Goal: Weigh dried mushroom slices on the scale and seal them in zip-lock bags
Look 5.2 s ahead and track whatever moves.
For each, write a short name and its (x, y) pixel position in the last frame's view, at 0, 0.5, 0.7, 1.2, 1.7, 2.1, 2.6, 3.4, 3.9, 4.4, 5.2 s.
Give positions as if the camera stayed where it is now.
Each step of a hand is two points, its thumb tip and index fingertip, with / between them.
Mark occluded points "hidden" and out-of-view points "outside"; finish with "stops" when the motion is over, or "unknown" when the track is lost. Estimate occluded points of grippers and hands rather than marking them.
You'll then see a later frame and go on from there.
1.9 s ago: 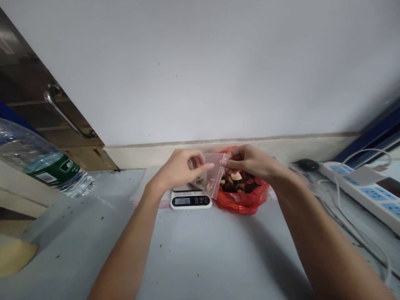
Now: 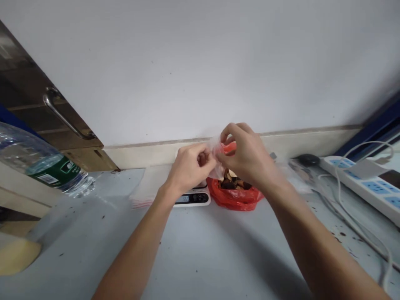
clear zip-lock bag: (212, 161) (218, 143) (225, 140) (241, 155) (248, 134) (185, 148) (133, 151) (149, 187) (151, 184) stops
left hand: (210, 159)/(207, 166) (198, 140)/(197, 136) (206, 140)/(201, 138) (228, 139)/(227, 139) (235, 121)/(235, 118) (168, 138)/(157, 133) (129, 151)/(123, 154) (165, 187)/(171, 172) (176, 161)/(180, 161) (221, 157)/(224, 150) (231, 168)/(232, 157)
right hand: (222, 153)/(216, 150) (221, 161)/(218, 126) (240, 157)/(231, 140) (259, 163)/(252, 155) (254, 149)/(258, 153) (211, 154)/(217, 150) (152, 157)/(154, 151) (160, 207)/(155, 206) (233, 163)/(230, 171) (264, 146)/(254, 138) (296, 158)/(297, 157)

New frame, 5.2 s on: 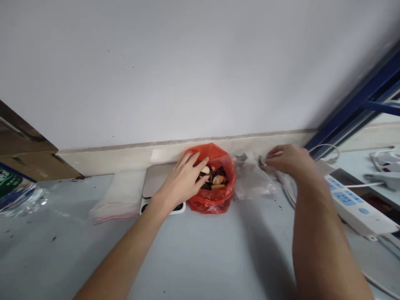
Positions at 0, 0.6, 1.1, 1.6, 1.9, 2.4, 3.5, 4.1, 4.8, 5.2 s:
clear zip-lock bag: (258, 175) (183, 160) (172, 173) (171, 175) (171, 174) (176, 166) (193, 144) (135, 170) (109, 200) (126, 198)
left hand: (205, 174)/(207, 161) (175, 143)/(165, 152) (185, 175)/(183, 180) (183, 177)/(183, 190) (181, 179)/(180, 190) (173, 164)/(174, 172) (189, 134)/(190, 134) (118, 153)/(118, 158) (117, 188)/(126, 185) (140, 196)/(140, 175)
right hand: (264, 162)/(264, 161) (203, 137)/(202, 153) (171, 172)/(193, 175) (172, 173)/(189, 179) (174, 175)/(192, 179) (197, 162)/(191, 165) (210, 162)/(215, 141) (158, 158)/(165, 156) (104, 229)/(108, 223) (115, 248)/(118, 236)

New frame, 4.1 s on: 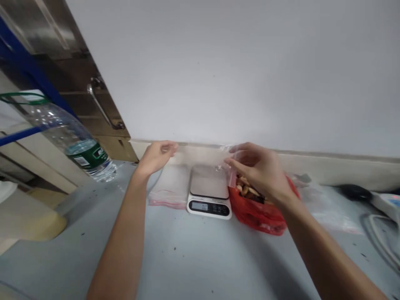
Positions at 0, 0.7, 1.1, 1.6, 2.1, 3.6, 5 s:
clear zip-lock bag: (204, 165) (165, 185) (174, 187) stops
clear zip-lock bag: hidden hidden hidden (322, 204) (322, 204) (237, 184) (255, 157)
left hand: (181, 146)/(177, 150) (170, 176)/(176, 175) (185, 188)/(184, 169) (230, 165)/(233, 163) (261, 185)/(257, 180) (244, 186)/(236, 192) (237, 145)/(230, 141)
right hand: (224, 158)/(228, 157) (160, 209)/(160, 205) (170, 228)/(169, 218) (295, 177)/(296, 175) unknown

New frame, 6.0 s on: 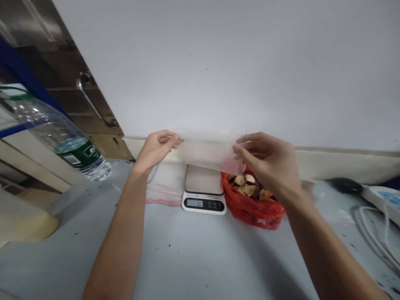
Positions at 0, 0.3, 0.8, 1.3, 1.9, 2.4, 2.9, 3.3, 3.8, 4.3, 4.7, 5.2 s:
clear zip-lock bag: (209, 152) (156, 181) (159, 185) (167, 185) (165, 181) stops
clear zip-lock bag: hidden hidden hidden hidden hidden (320, 200) (316, 171) (277, 178) (234, 176) (241, 174) (242, 174) (239, 170)
left hand: (180, 136)/(177, 142) (156, 161)/(149, 171) (168, 179)/(175, 173) (180, 185)/(181, 165) (236, 173)/(235, 175) (235, 172)/(243, 168) (280, 204)/(278, 209) (245, 143)/(240, 146) (220, 155)/(214, 152) (232, 185)/(230, 193) (235, 179)/(236, 185) (224, 167)/(221, 174)
right hand: (231, 147)/(233, 149) (168, 179)/(163, 183) (158, 205)/(159, 197) (184, 213)/(179, 213) (278, 168)/(271, 156) (292, 165)/(296, 167) (317, 159)/(319, 151) (273, 159)/(268, 140) (248, 179)/(257, 186) (245, 181)/(255, 187) (248, 176)/(253, 182) (249, 169)/(266, 174)

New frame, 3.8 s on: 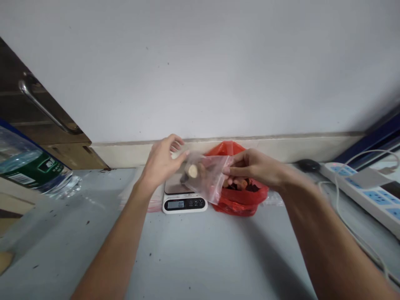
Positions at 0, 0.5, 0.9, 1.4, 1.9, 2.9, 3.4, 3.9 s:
clear zip-lock bag: (204, 174) (210, 171) (211, 171) (208, 168) (217, 152) (252, 143) (227, 135) (172, 155)
left hand: (193, 154)/(188, 151) (206, 183)/(204, 191) (208, 176)/(210, 182) (197, 166)/(194, 174) (196, 139)/(198, 135) (237, 133)/(234, 130) (204, 127)/(199, 125) (143, 142)/(142, 151)
right hand: (218, 176)/(228, 181) (215, 178)/(227, 182) (220, 172)/(225, 178) (222, 165)/(237, 168) (214, 170)/(212, 134) (242, 163)/(238, 149) (236, 157)/(241, 154) (196, 152)/(199, 155)

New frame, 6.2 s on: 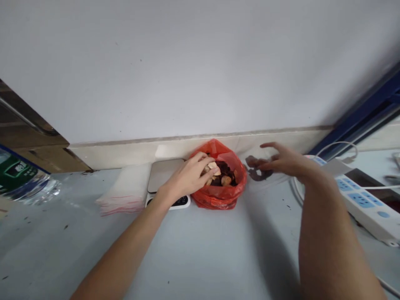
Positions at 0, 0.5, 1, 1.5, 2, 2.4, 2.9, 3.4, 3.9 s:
clear zip-lock bag: hidden (231, 153) (215, 156) (195, 169) (171, 176) (175, 175) (180, 166) (190, 150) (204, 146)
left hand: (216, 167)/(215, 166) (193, 153)/(197, 150) (189, 161)/(195, 163) (183, 137)/(186, 135) (172, 151)/(168, 150) (186, 176)/(185, 183) (180, 161)/(178, 169) (173, 140)/(173, 131) (196, 130)/(195, 130)

